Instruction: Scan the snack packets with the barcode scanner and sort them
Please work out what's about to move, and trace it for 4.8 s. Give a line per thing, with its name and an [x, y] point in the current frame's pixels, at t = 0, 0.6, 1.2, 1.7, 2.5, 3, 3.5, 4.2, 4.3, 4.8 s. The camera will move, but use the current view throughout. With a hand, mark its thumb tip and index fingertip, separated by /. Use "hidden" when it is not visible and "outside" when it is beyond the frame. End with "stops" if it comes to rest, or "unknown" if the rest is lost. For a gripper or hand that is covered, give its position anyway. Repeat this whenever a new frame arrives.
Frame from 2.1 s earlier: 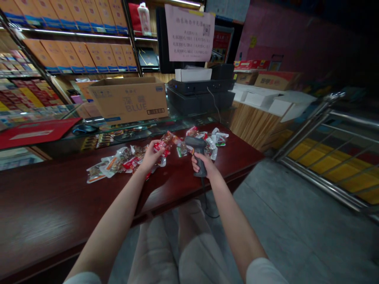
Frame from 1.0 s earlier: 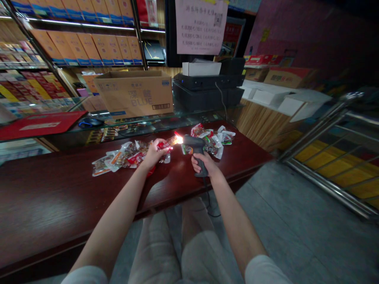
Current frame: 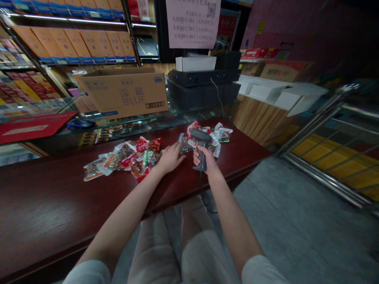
gray barcode scanner: [201, 145] [201, 144] [191, 150] [191, 150] [210, 142] [222, 144] [219, 145] [192, 150] [191, 151] [189, 152]
clear green-edged snack packet: [185, 144] [180, 149] [164, 137] [166, 138] [155, 144] [159, 147] [159, 147] hidden hidden hidden
clear packet of brown snacks: hidden hidden hidden hidden hidden [200, 134] [189, 135] [170, 138] [168, 138] [169, 141]
left hand: [184, 156]/[184, 144] [181, 155]/[175, 144] [168, 142]/[168, 140] [166, 144]/[169, 139] [172, 149]/[168, 147] [200, 136]/[197, 130] unknown
right hand: [197, 146]/[199, 150] [197, 146]/[199, 150] [188, 155]/[186, 152] [187, 157]/[186, 155] [206, 145]/[203, 143] [218, 146]/[217, 147] [216, 147]/[214, 146] [189, 154]/[187, 152] [186, 155]/[186, 154] [184, 157]/[188, 158]

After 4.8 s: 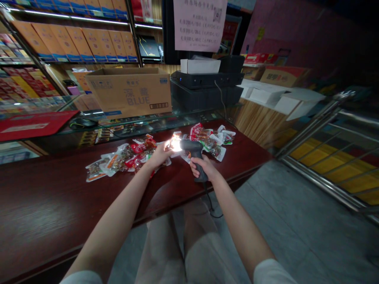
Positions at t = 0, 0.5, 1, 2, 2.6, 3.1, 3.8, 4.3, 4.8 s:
gray barcode scanner: [195, 154] [198, 153] [218, 147] [220, 148] [197, 147] [199, 151] [199, 151] [213, 143] [223, 142]
clear packet of brown snacks: [174, 143] [175, 150] [162, 147] [162, 147] [162, 147] [162, 147] [162, 147] [162, 147] hidden
clear green-edged snack packet: hidden [190, 156] [190, 156] [183, 162] [166, 144] [167, 143] [171, 142] hidden hidden
left hand: [177, 151]/[178, 143] [172, 144]/[173, 152] [150, 143]/[146, 138] [187, 159]/[184, 157] [169, 141]/[169, 137] [167, 143]/[169, 136] [171, 144]/[174, 134] [149, 142]/[150, 137] [174, 142]/[170, 141]
right hand: [190, 159]/[194, 160] [193, 158]/[192, 157] [214, 149]/[213, 149] [216, 150]/[214, 150] [194, 150]/[193, 149] [196, 154]/[194, 152] [196, 156]/[194, 155] [208, 147]/[208, 149] [219, 143]/[217, 143]

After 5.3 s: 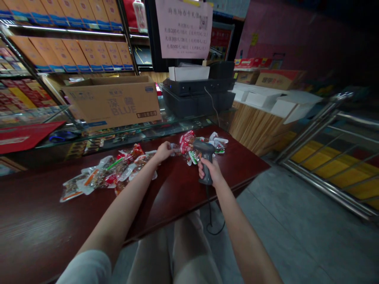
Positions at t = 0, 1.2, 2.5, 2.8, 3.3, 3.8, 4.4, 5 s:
gray barcode scanner: [205, 155] [175, 164] [213, 147] [212, 148] [205, 149] [175, 158] [172, 163] [204, 145]
clear white-edged snack packet: [174, 149] [156, 148] hidden hidden hidden hidden hidden hidden
red snack packet: [187, 142] [187, 142] [187, 142] [186, 139] [163, 141] [142, 154] stops
left hand: [175, 150]/[171, 149] [152, 153]/[147, 151] [178, 145]/[176, 142] [187, 142]/[181, 140] [160, 139]/[155, 138] [137, 150]/[137, 149] [138, 154]/[138, 156] [134, 157]/[130, 146]
right hand: [200, 158]/[201, 158] [170, 171]/[170, 168] [209, 149]/[210, 152] [208, 150]/[210, 155] [203, 152]/[202, 153] [170, 162]/[168, 160] [167, 170]/[167, 168] [200, 149]/[199, 149]

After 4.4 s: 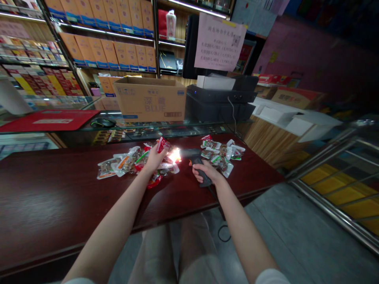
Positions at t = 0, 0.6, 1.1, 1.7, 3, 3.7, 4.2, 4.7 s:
gray barcode scanner: [196, 161] [227, 149] [234, 150] [234, 150] [196, 163] [196, 164] [231, 148] [231, 150]
clear green-edged snack packet: hidden [208, 145] [208, 145] [210, 143] [173, 153] [172, 155] [158, 146] hidden
left hand: [167, 148]/[166, 150] [162, 150]/[160, 140] [190, 148]/[189, 146] [208, 146]/[205, 142] [176, 161]/[176, 148] [173, 161]/[173, 146] [157, 152]/[158, 141] [177, 153]/[171, 147]
right hand: [193, 166]/[191, 164] [224, 152]/[222, 152] [231, 151]/[228, 150] [231, 151]/[227, 150] [194, 169]/[190, 167] [195, 170]/[196, 169] [228, 151]/[226, 151] [229, 152]/[228, 154]

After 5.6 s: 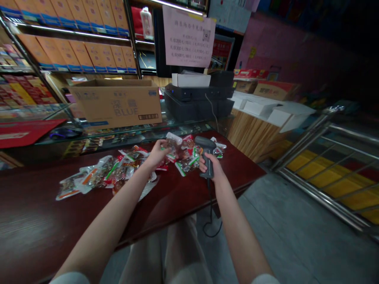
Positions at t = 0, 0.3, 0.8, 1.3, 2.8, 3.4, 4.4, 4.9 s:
gray barcode scanner: [206, 151] [185, 159] [181, 165] [188, 160] [196, 156] [188, 161] [191, 159] [205, 153]
clear green-edged snack packet: [171, 144] [153, 148] [152, 154] hidden hidden hidden hidden hidden
red snack packet: [166, 160] [166, 160] [166, 160] [166, 160] [175, 155] [164, 151] [158, 153] [154, 158]
left hand: [172, 149]/[167, 143] [155, 152]/[156, 145] [153, 154]/[156, 155] [148, 157]/[149, 143] [170, 165]/[167, 158] [162, 162]/[158, 156] [156, 161]/[151, 156] [158, 166]/[153, 161]
right hand: [204, 154]/[205, 157] [183, 163]/[182, 163] [177, 170]/[175, 169] [186, 164]/[182, 162] [193, 159]/[190, 157] [185, 165]/[182, 163] [188, 164]/[186, 161] [201, 156]/[199, 158]

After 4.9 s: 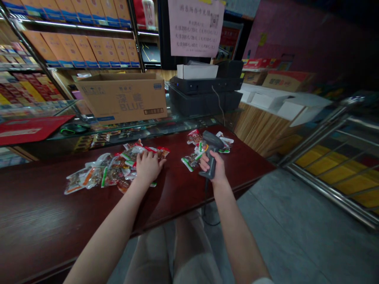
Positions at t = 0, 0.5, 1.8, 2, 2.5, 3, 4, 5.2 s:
gray barcode scanner: [212, 148] [221, 141] [186, 151] [187, 153] [184, 156] [212, 141] [223, 144] [182, 160]
clear red-edged snack packet: [194, 139] [194, 138] [160, 147] [161, 148] [161, 151] [157, 153] [157, 153] hidden
red snack packet: hidden hidden [187, 137] [187, 137] [187, 137] [187, 137] [189, 137] [149, 151]
left hand: [165, 161]/[159, 156] [192, 142]/[184, 140] [160, 151]/[159, 144] [156, 150]/[154, 147] [157, 153]/[156, 146] [149, 155]/[147, 146] [193, 138]/[189, 138] [153, 147]/[150, 148]
right hand: [208, 151]/[206, 153] [218, 142]/[215, 143] [184, 154]/[180, 153] [186, 157]/[180, 155] [182, 163]/[180, 161] [209, 147]/[209, 147] [220, 146]/[218, 148] [181, 166]/[179, 166]

